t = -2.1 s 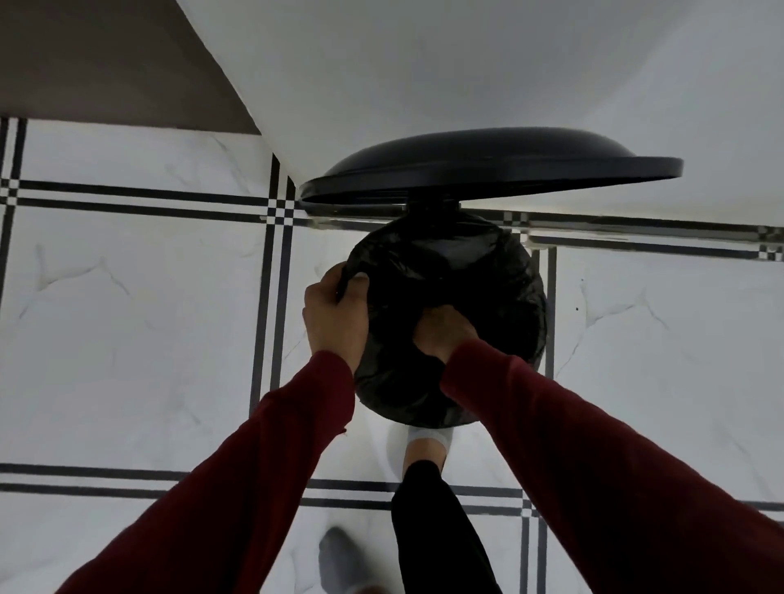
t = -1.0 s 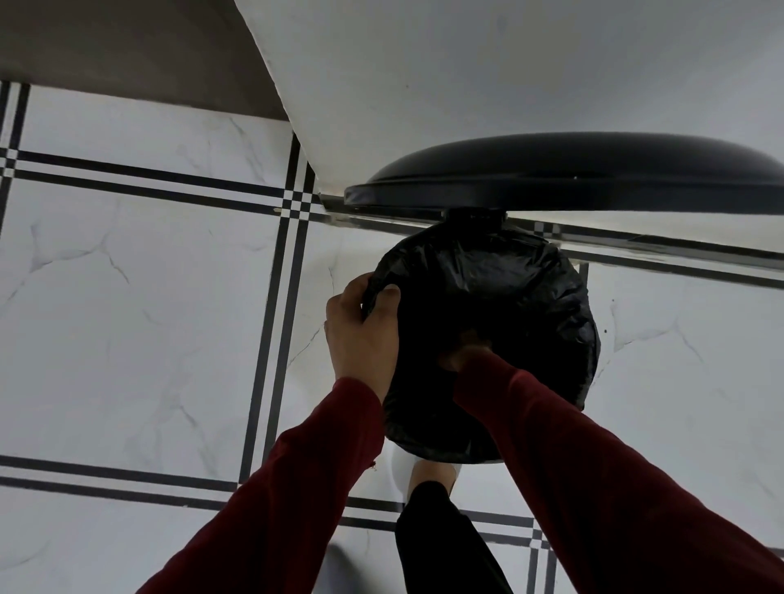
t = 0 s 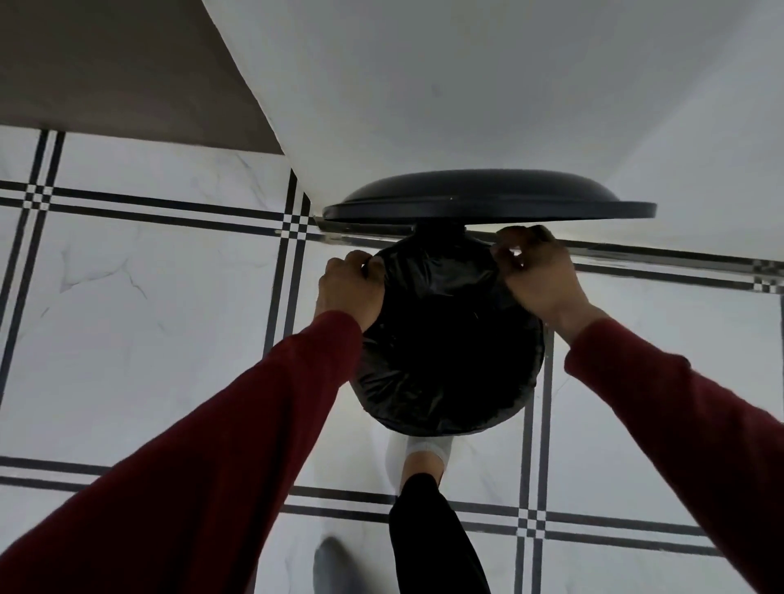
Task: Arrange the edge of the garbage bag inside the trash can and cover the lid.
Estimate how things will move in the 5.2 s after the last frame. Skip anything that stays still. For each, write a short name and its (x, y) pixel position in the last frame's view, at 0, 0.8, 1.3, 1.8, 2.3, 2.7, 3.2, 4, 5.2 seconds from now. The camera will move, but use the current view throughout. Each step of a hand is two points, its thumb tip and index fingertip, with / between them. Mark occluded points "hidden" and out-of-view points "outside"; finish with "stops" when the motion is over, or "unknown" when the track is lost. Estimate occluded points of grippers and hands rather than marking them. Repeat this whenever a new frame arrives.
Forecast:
left hand: (375, 257)/(374, 262) (340, 344)/(342, 341) (367, 402)/(374, 395) (379, 415)/(373, 393) (358, 374)/(365, 369) (348, 367)/(359, 361) (342, 373)/(350, 354) (352, 348)/(366, 350) (360, 387)/(393, 389)
right hand: (499, 250)/(497, 245) (577, 341)/(564, 334) (530, 385)/(511, 378) (533, 385)/(515, 373) (527, 380)/(514, 361) (543, 343)/(528, 346) (543, 365)/(545, 362) (543, 350)/(515, 357) (536, 394)/(511, 396)

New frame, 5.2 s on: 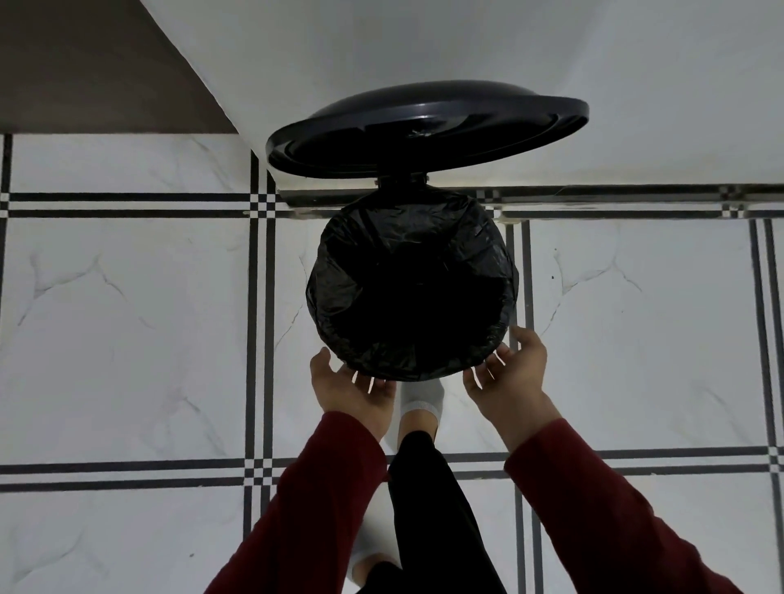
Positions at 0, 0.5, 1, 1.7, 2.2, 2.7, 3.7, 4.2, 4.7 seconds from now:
left hand: (335, 342)/(368, 343) (336, 330)/(346, 320) (326, 298)/(333, 304) (325, 320)/(327, 310) (317, 310)/(325, 311) (318, 301)/(327, 296) (340, 208)/(339, 226) (341, 202)/(345, 227) (343, 200)/(347, 223)
right hand: (506, 329)/(482, 334) (499, 304)/(494, 300) (512, 280)/(499, 288) (508, 289)/(504, 282) (509, 284)/(503, 289) (520, 295)/(529, 293) (446, 196)/(451, 214) unknown

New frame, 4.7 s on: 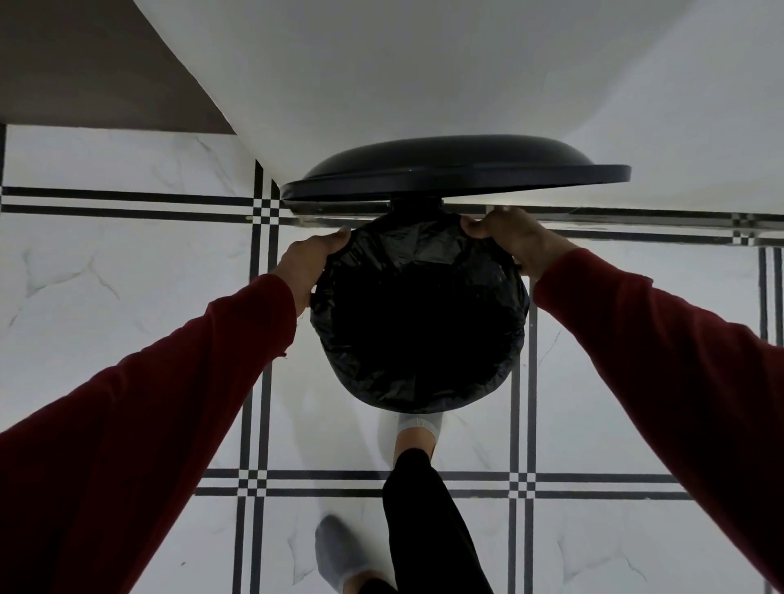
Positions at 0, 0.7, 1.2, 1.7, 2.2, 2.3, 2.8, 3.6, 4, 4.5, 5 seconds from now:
left hand: (353, 227)/(355, 246) (313, 325)/(331, 319) (313, 345)/(342, 352) (326, 351)/(354, 353) (321, 347)/(344, 347) (314, 343)/(344, 345) (297, 329)/(330, 331) (302, 305)/(313, 308) (320, 266)/(329, 285) (330, 258)/(337, 261) (352, 229)/(349, 247)
right hand: (462, 217)/(464, 223) (519, 254)/(503, 276) (538, 312)/(525, 321) (531, 316)/(497, 328) (534, 326)/(515, 339) (536, 324)/(515, 341) (536, 323)/(526, 327) (549, 295)/(531, 306) (506, 232)/(493, 259) (501, 221)/(487, 249) (458, 207)/(463, 228)

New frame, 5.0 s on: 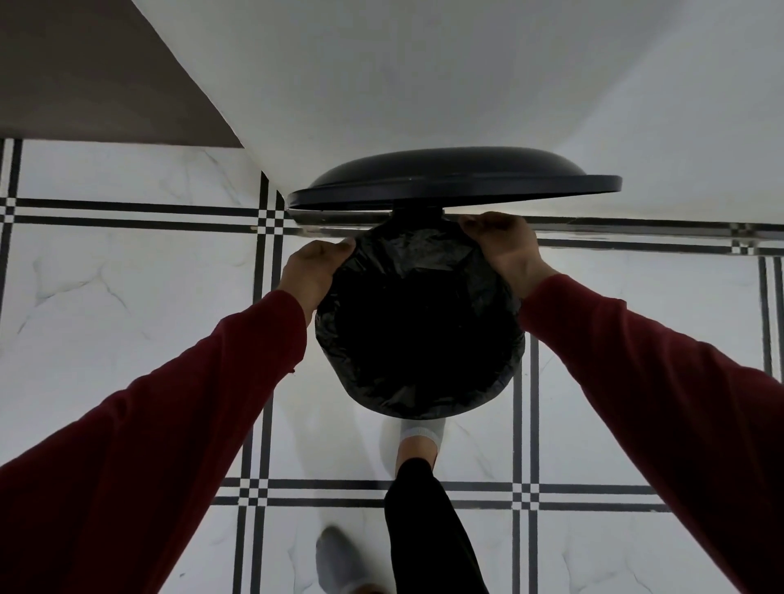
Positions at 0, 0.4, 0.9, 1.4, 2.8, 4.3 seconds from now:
round black trash can lid: (454, 179) (454, 179) (454, 179) (454, 179) (454, 179) (433, 343)
left hand: (355, 237)/(352, 255) (350, 238)/(353, 242) (367, 226)/(368, 241) (354, 221)/(350, 243) (306, 248)/(300, 253) (380, 435)/(390, 392)
right hand: (458, 217)/(464, 237) (466, 213)/(475, 241) (449, 211)/(462, 241) (444, 209)/(450, 223) (529, 233)/(514, 237) (454, 436)/(445, 378)

